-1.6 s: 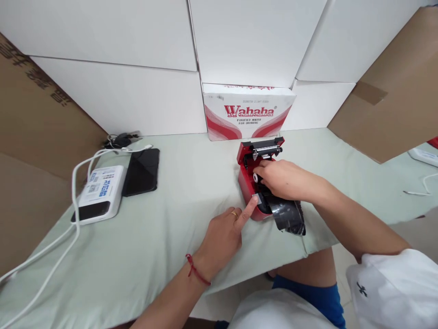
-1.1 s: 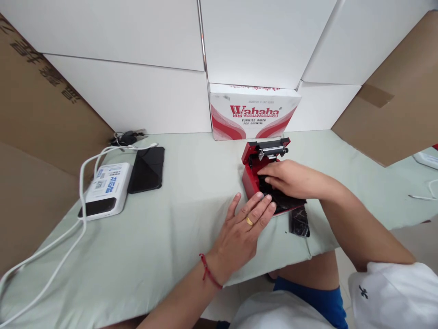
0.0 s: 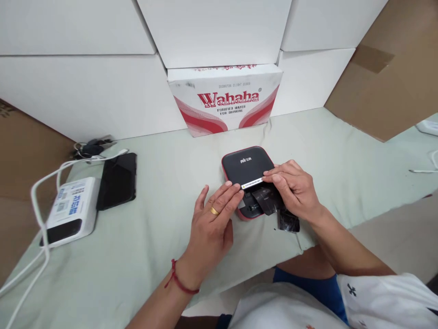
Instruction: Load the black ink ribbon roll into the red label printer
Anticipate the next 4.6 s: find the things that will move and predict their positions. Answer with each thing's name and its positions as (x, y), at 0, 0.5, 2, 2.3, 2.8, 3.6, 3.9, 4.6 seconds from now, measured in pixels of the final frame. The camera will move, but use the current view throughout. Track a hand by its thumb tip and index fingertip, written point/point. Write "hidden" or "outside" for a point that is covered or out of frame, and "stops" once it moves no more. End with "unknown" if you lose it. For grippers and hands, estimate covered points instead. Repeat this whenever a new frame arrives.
red label printer with hinged lid: (249, 179) (248, 178) (248, 178) (248, 178) (248, 178) (234, 181) (236, 184) (242, 185)
black ribbon roll with white core: (265, 198) (265, 198) (298, 201) (275, 243) stops
black ribbon roll with white core: (289, 219) (289, 219) (289, 219) (289, 219) (253, 177) (264, 196) stops
left hand: (223, 213)/(244, 193) (222, 216)/(242, 199) (224, 223)/(241, 198) (227, 223)/(243, 196) (227, 220)/(239, 201) (250, 234)/(270, 229) (251, 237)/(270, 232) (224, 213)/(243, 196)
right hand: (273, 176)/(262, 184) (281, 206)/(266, 206) (310, 178)/(305, 174) (293, 189)/(287, 188) (261, 174)/(250, 168) (238, 152)/(226, 135) (253, 177)/(245, 172) (257, 180)/(247, 183)

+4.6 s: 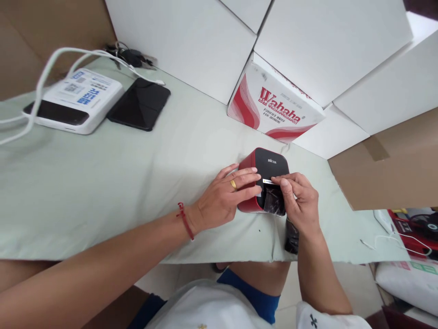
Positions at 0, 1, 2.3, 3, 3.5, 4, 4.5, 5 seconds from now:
black ribbon roll with white core: (292, 238) (292, 238) (292, 238) (271, 182) (268, 189) (274, 205) stops
black ribbon roll with white core: (274, 198) (273, 181) (292, 216) (280, 240) stops
left hand: (235, 193)/(264, 188) (231, 199)/(259, 191) (233, 202)/(258, 189) (241, 200)/(262, 191) (245, 214)/(270, 209) (245, 213)/(271, 210) (235, 196)/(266, 183) (239, 196)/(260, 192)
right hand: (281, 182)/(268, 180) (269, 178)/(261, 170) (301, 212)/(296, 203) (270, 178)/(261, 172) (271, 171)/(262, 169) (298, 170)/(285, 162) (286, 191)/(275, 181) (284, 204)/(276, 192)

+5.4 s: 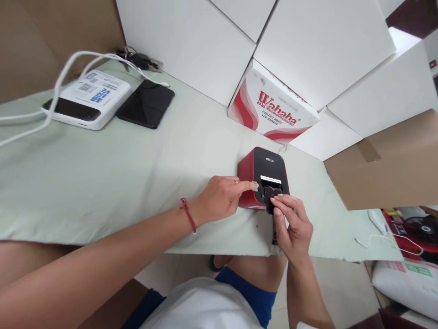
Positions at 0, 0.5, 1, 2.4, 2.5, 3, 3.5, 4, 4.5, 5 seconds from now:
red label printer with hinged lid: (263, 178) (263, 178) (263, 178) (263, 178) (263, 178) (263, 178) (256, 171) (259, 176) (264, 178) (259, 173)
black ribbon roll with white core: (270, 197) (270, 197) (267, 174) (285, 232) stops
black ribbon roll with white core: (275, 235) (275, 235) (275, 235) (295, 220) (305, 210) (268, 179) (270, 195) stops
left hand: (237, 191)/(257, 188) (233, 196)/(256, 189) (232, 198)/(256, 186) (233, 199)/(257, 186) (233, 199)/(257, 186) (250, 205)/(274, 196) (257, 215)/(270, 214) (258, 214)/(272, 212) (237, 189)/(266, 177) (241, 185)/(258, 186)
right hand: (277, 212)/(269, 201) (279, 178)/(273, 180) (270, 176)/(264, 169) (298, 220)/(285, 211) (306, 212)/(292, 200) (270, 177)/(258, 170) (286, 145)/(279, 138) (281, 176)/(271, 173) (281, 182)/(269, 177) (281, 203)/(271, 195)

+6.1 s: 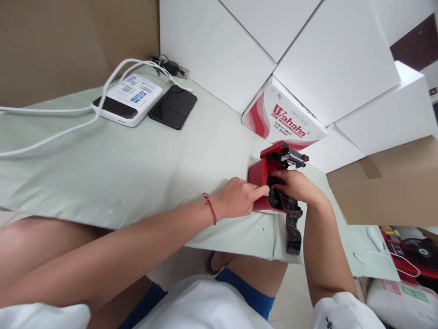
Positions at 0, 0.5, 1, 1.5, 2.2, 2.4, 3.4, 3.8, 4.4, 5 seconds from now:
black ribbon roll with white core: (294, 233) (294, 233) (294, 233) (335, 219) (278, 190) (278, 190) (281, 201) stops
black ribbon roll with white core: (279, 186) (319, 195) (279, 224) (272, 231) stops
left hand: (248, 196)/(261, 194) (243, 181)/(243, 187) (240, 186)/(238, 192) (245, 187)/(247, 195) (259, 216)/(282, 214) (260, 216)/(282, 213) (260, 192)/(281, 183) (254, 186)/(272, 184) (258, 188)/(271, 190) (258, 192)/(277, 193)
right hand: (275, 185)/(267, 178) (320, 201)/(315, 188) (293, 207)/(289, 198) (329, 220)/(317, 205) (271, 182)/(263, 181) (268, 182)/(260, 177) (289, 193)/(280, 183) (288, 192)/(279, 183) (285, 217)/(280, 208) (283, 216)/(281, 206)

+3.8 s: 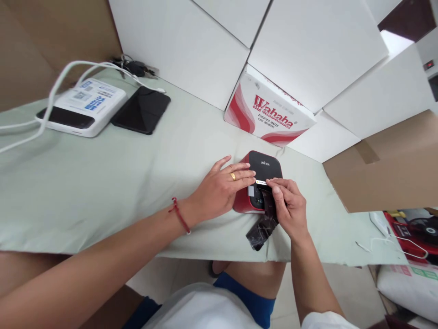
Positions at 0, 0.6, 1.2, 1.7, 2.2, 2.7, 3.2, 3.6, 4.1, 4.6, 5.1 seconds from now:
black ribbon roll with white core: (268, 199) (268, 199) (268, 199) (268, 199) (266, 183) (303, 188) (294, 228) (281, 239) stops
black ribbon roll with white core: (259, 234) (259, 234) (259, 234) (259, 234) (259, 234) (259, 234) (259, 234) (290, 226) (263, 183) (263, 189) (265, 199)
left hand: (236, 186)/(256, 182) (239, 189)/(254, 190) (238, 193)/(259, 192) (226, 198)/(251, 193) (229, 199)/(253, 192) (227, 197)/(252, 191) (226, 198)/(252, 190) (227, 199)/(252, 191) (231, 199)/(250, 194) (243, 213)/(264, 207) (246, 217)/(265, 212)
right hand: (274, 189)/(264, 181) (272, 217)/(264, 208) (271, 215)/(265, 207) (272, 216)/(265, 208) (263, 182)/(254, 175) (305, 192)/(302, 181) (285, 205)/(280, 204) (293, 225)/(283, 217) (264, 181)/(254, 176) (261, 171)/(254, 173) (280, 169)/(271, 161)

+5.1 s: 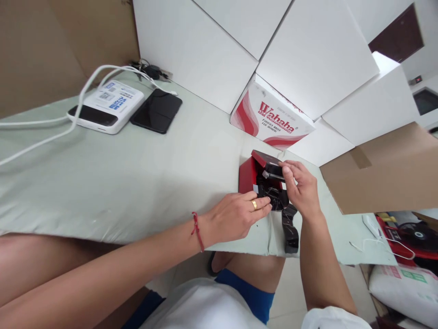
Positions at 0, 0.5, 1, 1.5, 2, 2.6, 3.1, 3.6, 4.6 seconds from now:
black ribbon roll with white core: (290, 228) (290, 228) (290, 228) (290, 228) (290, 228) (290, 228) (290, 228) (315, 220) (269, 186)
black ribbon roll with white core: (274, 196) (274, 196) (274, 196) (274, 196) (274, 196) (287, 179) (275, 223) (270, 226) (270, 226)
left hand: (253, 212)/(271, 208) (245, 193)/(269, 179) (247, 193)/(265, 189) (242, 191)/(255, 193) (238, 196)/(257, 193) (237, 196)/(257, 191) (237, 196)/(258, 190) (237, 196)/(257, 190) (251, 208)/(271, 203)
right hand: (285, 170)/(277, 163) (280, 187)/(270, 179) (280, 189)/(272, 181) (278, 213)/(270, 206) (281, 183)/(274, 184) (292, 187)/(289, 174) (288, 206)/(283, 198) (307, 224)/(296, 214) (265, 176)/(256, 177)

